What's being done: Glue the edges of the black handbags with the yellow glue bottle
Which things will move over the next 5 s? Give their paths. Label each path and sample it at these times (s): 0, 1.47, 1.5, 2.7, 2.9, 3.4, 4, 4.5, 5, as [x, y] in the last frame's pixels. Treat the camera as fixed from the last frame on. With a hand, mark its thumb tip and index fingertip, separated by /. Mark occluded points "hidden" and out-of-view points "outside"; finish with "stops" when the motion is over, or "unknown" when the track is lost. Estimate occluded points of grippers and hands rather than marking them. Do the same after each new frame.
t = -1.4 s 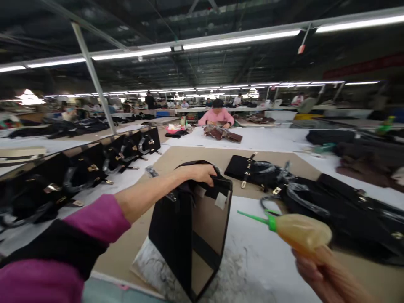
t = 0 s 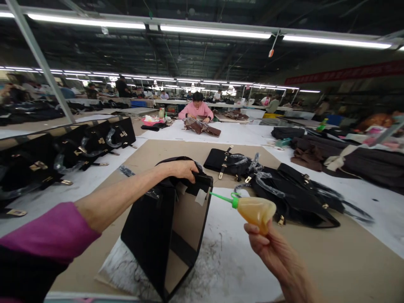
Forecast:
black handbag with tan interior: [168, 226] [171, 228] [171, 228] [173, 229] [173, 229] [173, 224] [175, 204] [176, 203] [173, 209]
yellow glue bottle with green nozzle: [254, 210] [257, 196] [256, 196] [249, 222] [247, 231] [241, 255] [242, 240] [238, 220] [232, 217]
left hand: [193, 183]/[196, 183] [195, 186]/[200, 186] [195, 186]/[200, 186] [197, 187]/[198, 187] [196, 187]/[199, 187] [197, 188]/[198, 187] [191, 173]/[190, 175] [189, 186]/[195, 185] [187, 196]/[193, 189]
right hand: [265, 217]/[257, 209] [260, 203]/[257, 187] [259, 204]/[257, 188] [252, 229]/[250, 214] [251, 238]/[248, 222] [245, 262]/[239, 242] [247, 248]/[242, 233] [242, 224]/[239, 214] [234, 218]/[231, 211]

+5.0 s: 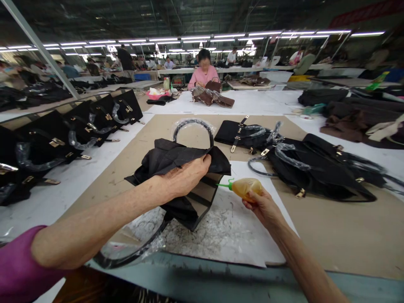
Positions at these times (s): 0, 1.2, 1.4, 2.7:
black handbag with tan interior: [182, 181] [171, 207] stops
yellow glue bottle with green nozzle: [246, 189] [242, 209] [242, 213] [235, 251]
left hand: [196, 169]/[203, 162] [186, 195]/[198, 180] stops
right hand: [248, 191]/[245, 184] [245, 213]/[244, 205] [246, 214]/[244, 207] [244, 259]/[238, 243]

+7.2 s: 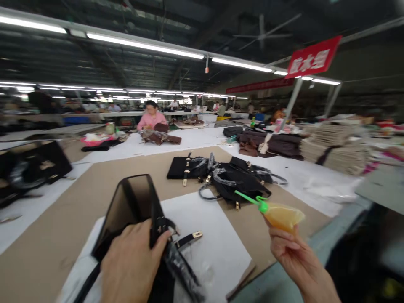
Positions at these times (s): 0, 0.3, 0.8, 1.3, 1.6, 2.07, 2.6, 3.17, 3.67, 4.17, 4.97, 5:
black handbag with tan interior: [134, 240] [128, 258] [128, 257] [136, 253] [140, 253] [146, 251] [143, 251] [139, 236] [98, 276] [111, 264] stops
yellow glue bottle with green nozzle: [281, 217] [272, 205] [220, 168] [180, 170] [181, 171] [182, 171] [181, 172] [195, 180] [215, 197] [199, 200] [197, 206] [198, 205]
left hand: [158, 230]/[153, 235] [148, 230]/[146, 242] [107, 252]/[104, 258] [126, 228]/[113, 217] [138, 226]/[122, 214] [134, 215]/[132, 211] [125, 215]/[129, 211] [123, 185]/[124, 188] [137, 210]/[138, 206] [148, 210]/[152, 204] stops
right hand: [291, 228]/[283, 222] [279, 219]/[262, 202] [224, 174]/[209, 171] [178, 175]/[178, 172] [182, 178]/[180, 171] [183, 180]/[183, 170] [182, 179]/[184, 170] [201, 190]/[193, 181] [222, 205]/[219, 194] [202, 209]/[200, 191] [199, 213]/[197, 197] [199, 211]/[198, 195]

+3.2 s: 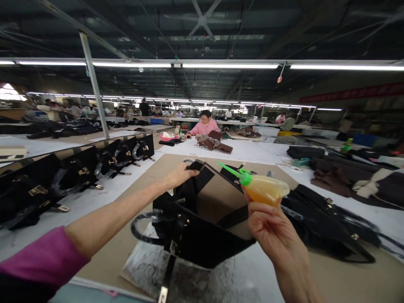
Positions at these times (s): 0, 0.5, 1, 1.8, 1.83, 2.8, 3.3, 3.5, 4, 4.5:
black handbag with tan interior: [203, 215] [176, 226] [180, 224] [180, 227] [180, 227] [181, 226] [180, 223] [181, 223] [176, 226] [175, 208]
yellow glue bottle with green nozzle: [264, 189] [281, 214] [259, 210] [254, 216] [255, 215] [247, 233] [240, 249] [238, 256] [235, 266] [242, 238]
left hand: [199, 173]/[197, 176] [202, 195]/[202, 193] [207, 200]/[210, 196] [207, 201]/[209, 198] [207, 201]/[209, 198] [208, 202]/[210, 199] [208, 202]/[210, 199] [208, 202]/[210, 199] [206, 202]/[206, 201] [198, 184]/[199, 185]
right hand: [274, 198]/[258, 190] [291, 224]/[284, 214] [263, 219]/[260, 203] [256, 222]/[254, 207] [257, 221]/[255, 206] [248, 238]/[247, 224] [242, 255]/[240, 239] [241, 265]/[236, 249] [241, 268]/[235, 258] [247, 242]/[246, 237]

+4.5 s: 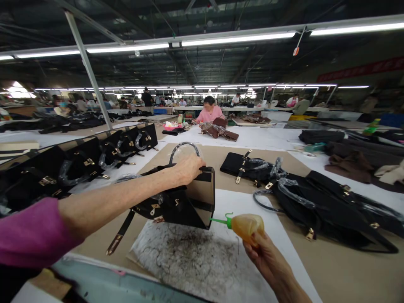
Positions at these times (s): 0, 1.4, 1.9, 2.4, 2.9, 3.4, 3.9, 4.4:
black handbag with tan interior: [175, 197] [177, 201] [178, 198] [179, 199] [175, 201] [171, 213] [166, 230] [166, 233]
yellow glue bottle with green nozzle: [246, 226] [249, 224] [247, 219] [243, 220] [238, 219] [237, 230] [239, 234] [240, 236]
left hand: [199, 172]/[200, 173] [201, 184]/[204, 186] [201, 185]/[205, 185] [202, 184]/[206, 183] [200, 190]/[203, 191] [198, 199]/[202, 198] [188, 214]/[196, 210] [187, 217]/[196, 213]
right hand: [252, 231]/[251, 225] [256, 228]/[253, 227] [254, 225]/[254, 225] [246, 221]/[246, 216] [238, 221]/[239, 215] [239, 232]/[239, 227] [242, 235]/[242, 231] [244, 236]/[245, 233]

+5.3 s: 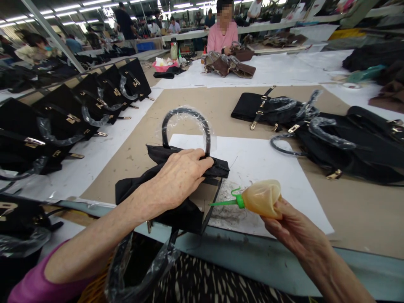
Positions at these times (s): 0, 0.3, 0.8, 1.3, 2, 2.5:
yellow glue bottle with green nozzle: [259, 199] [262, 207] [265, 224] [266, 221] [278, 199] [267, 216]
left hand: [199, 173]/[207, 168] [200, 174]/[208, 169] [200, 174]/[207, 170] [200, 175]/[208, 169] [208, 163]/[209, 159] [208, 163]/[211, 160]
right hand: [272, 202]/[264, 195] [276, 210]/[268, 207] [281, 225]/[270, 222] [283, 228]/[269, 221] [287, 204]/[278, 192] [279, 222]/[263, 208]

